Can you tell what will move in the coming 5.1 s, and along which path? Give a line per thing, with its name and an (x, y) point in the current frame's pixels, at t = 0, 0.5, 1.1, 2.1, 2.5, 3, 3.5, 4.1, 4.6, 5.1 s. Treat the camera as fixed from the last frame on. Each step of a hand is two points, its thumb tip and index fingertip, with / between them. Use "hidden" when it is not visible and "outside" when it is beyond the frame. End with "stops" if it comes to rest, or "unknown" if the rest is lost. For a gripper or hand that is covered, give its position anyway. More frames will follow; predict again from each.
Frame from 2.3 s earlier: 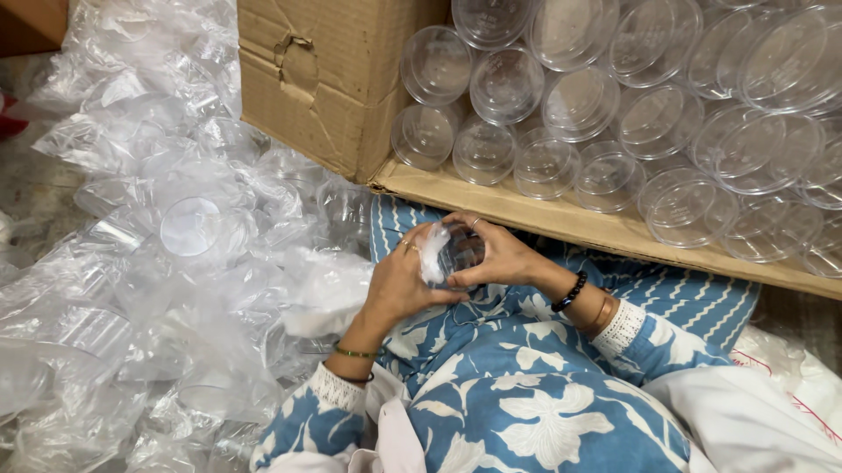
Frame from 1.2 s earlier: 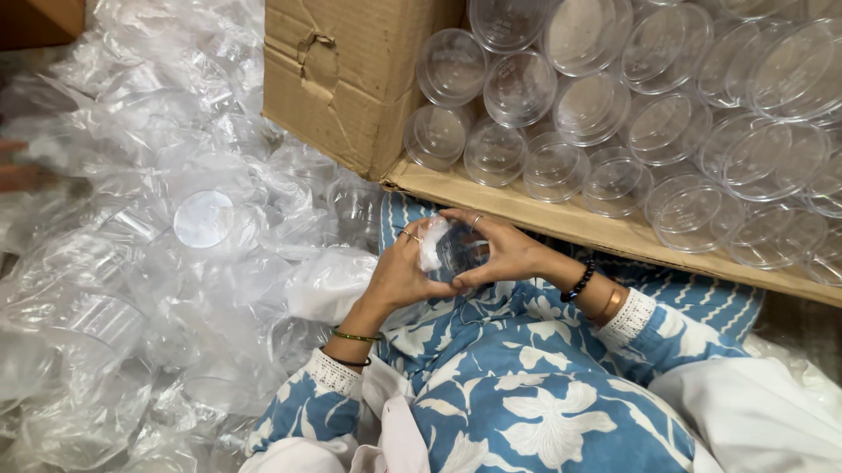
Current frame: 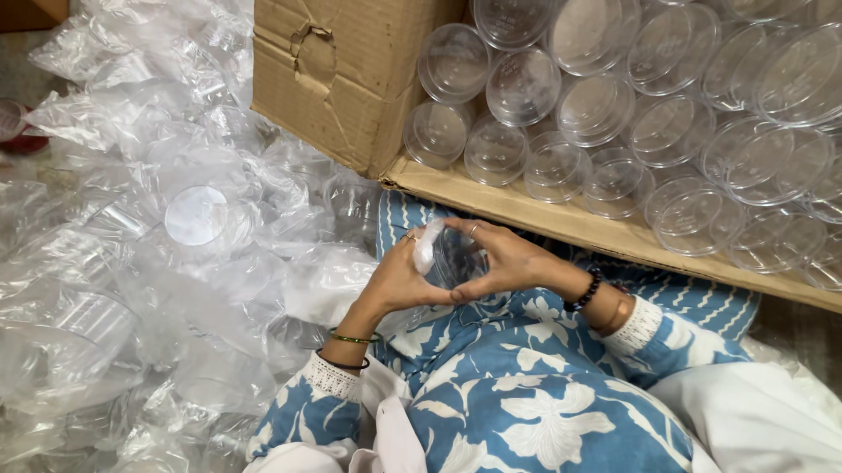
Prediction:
clear round plastic container: (454, 258) (456, 251) (453, 257) (503, 230) (613, 186) (614, 193) stops
small white wiping cloth: (426, 247) (428, 264) (427, 249) (407, 242) (523, 198) (410, 228) (293, 260) (180, 243) (253, 357) (279, 257)
clear plastic bag: (326, 282) (326, 282) (326, 282) (418, 281) (462, 280) outside (295, 223) (497, 225) (521, 223) (602, 244)
left hand: (459, 299)/(445, 228) (461, 291)/(430, 226) (459, 298)/(438, 228) (443, 266)/(428, 223) (536, 213)/(540, 201) (183, 303)/(145, 348) (326, 252)/(329, 255) (196, 252)/(183, 248) (259, 393)/(232, 346) (322, 299)/(280, 230)
right hand: (462, 294)/(448, 220) (454, 281)/(447, 218) (458, 290)/(446, 219) (507, 265)/(525, 192) (579, 210)/(611, 157) (538, 234)/(551, 196) (468, 249)/(454, 202) (514, 183)/(509, 186) (546, 174)/(531, 183) (634, 202)/(609, 198)

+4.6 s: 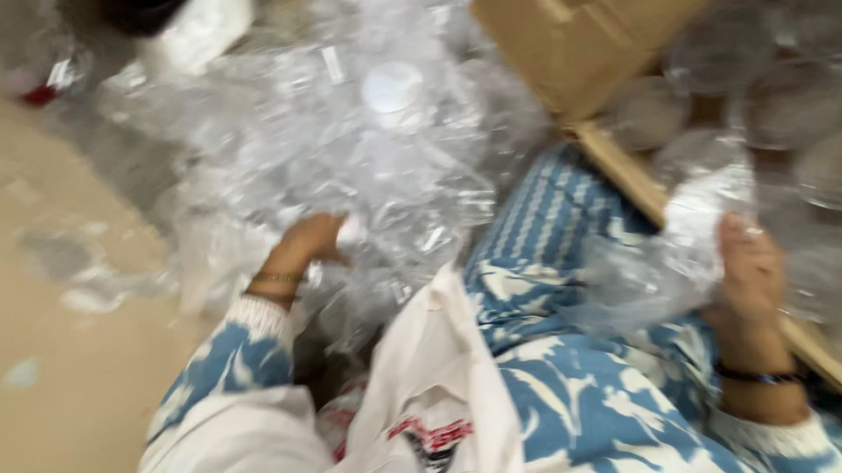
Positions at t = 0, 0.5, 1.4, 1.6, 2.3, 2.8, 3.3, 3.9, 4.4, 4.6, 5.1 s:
small white wiping cloth: (350, 233) (427, 156) (699, 224) (648, 175) (590, 143) (591, 167) (598, 166) outside (596, 156) (699, 260) (651, 227)
clear plastic bag: (671, 250) (749, 319) (732, 273) (690, 286) (677, 251) (681, 248) (840, 194) (790, 318) (647, 226) (662, 247) (699, 301)
bunch of clear plastic bags: hidden (455, 176) (576, 235) (572, 242) (529, 237) (532, 242) (523, 241) outside (589, 119) (561, 185) (571, 269)
left hand: (341, 262)/(341, 215) (440, 212)/(440, 134) (717, 262)/(733, 233) (695, 196)/(700, 189) (622, 163)/(615, 163) (619, 188)/(616, 179) (631, 199)/(625, 170) outside (611, 224)/(633, 159) (682, 305)/(718, 260) (661, 272)/(683, 252)
right hand: (731, 217)/(705, 219) (823, 303)/(789, 283) (727, 297)/(741, 274) (684, 330)/(701, 305) (766, 329)/(763, 325) (742, 307)/(750, 297) outside/(826, 341) (829, 369)/(796, 378) (684, 276)/(703, 280) (687, 286)/(697, 270) (762, 310)/(755, 300)

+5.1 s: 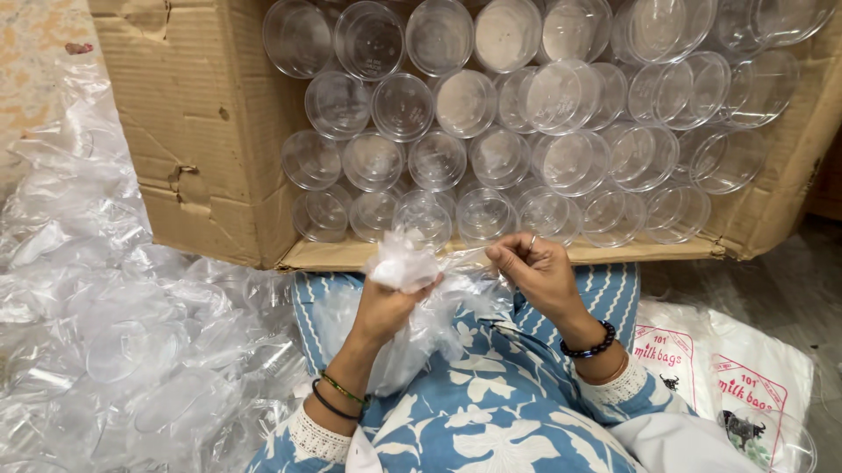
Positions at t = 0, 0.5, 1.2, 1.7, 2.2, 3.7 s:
small white wiping cloth: (403, 264) (404, 268) (396, 283) (392, 288) (392, 288) (379, 314)
clear plastic bag: (467, 279) (461, 292) (458, 290) (450, 296) (449, 306) (471, 323)
bunch of clear plastic bags: (388, 335) (388, 347) (393, 358) (388, 361) (387, 362) (358, 395)
left hand: (435, 283)/(432, 260) (437, 285)/(434, 272) (424, 289)/(430, 277) (425, 292)/(425, 282) (426, 293)/(424, 284) (397, 335)/(410, 330)
right hand: (494, 253)/(488, 250) (480, 259)/(477, 256) (475, 254)/(473, 270) (470, 275)/(466, 272) (468, 273)/(463, 282) (509, 252)/(503, 266)

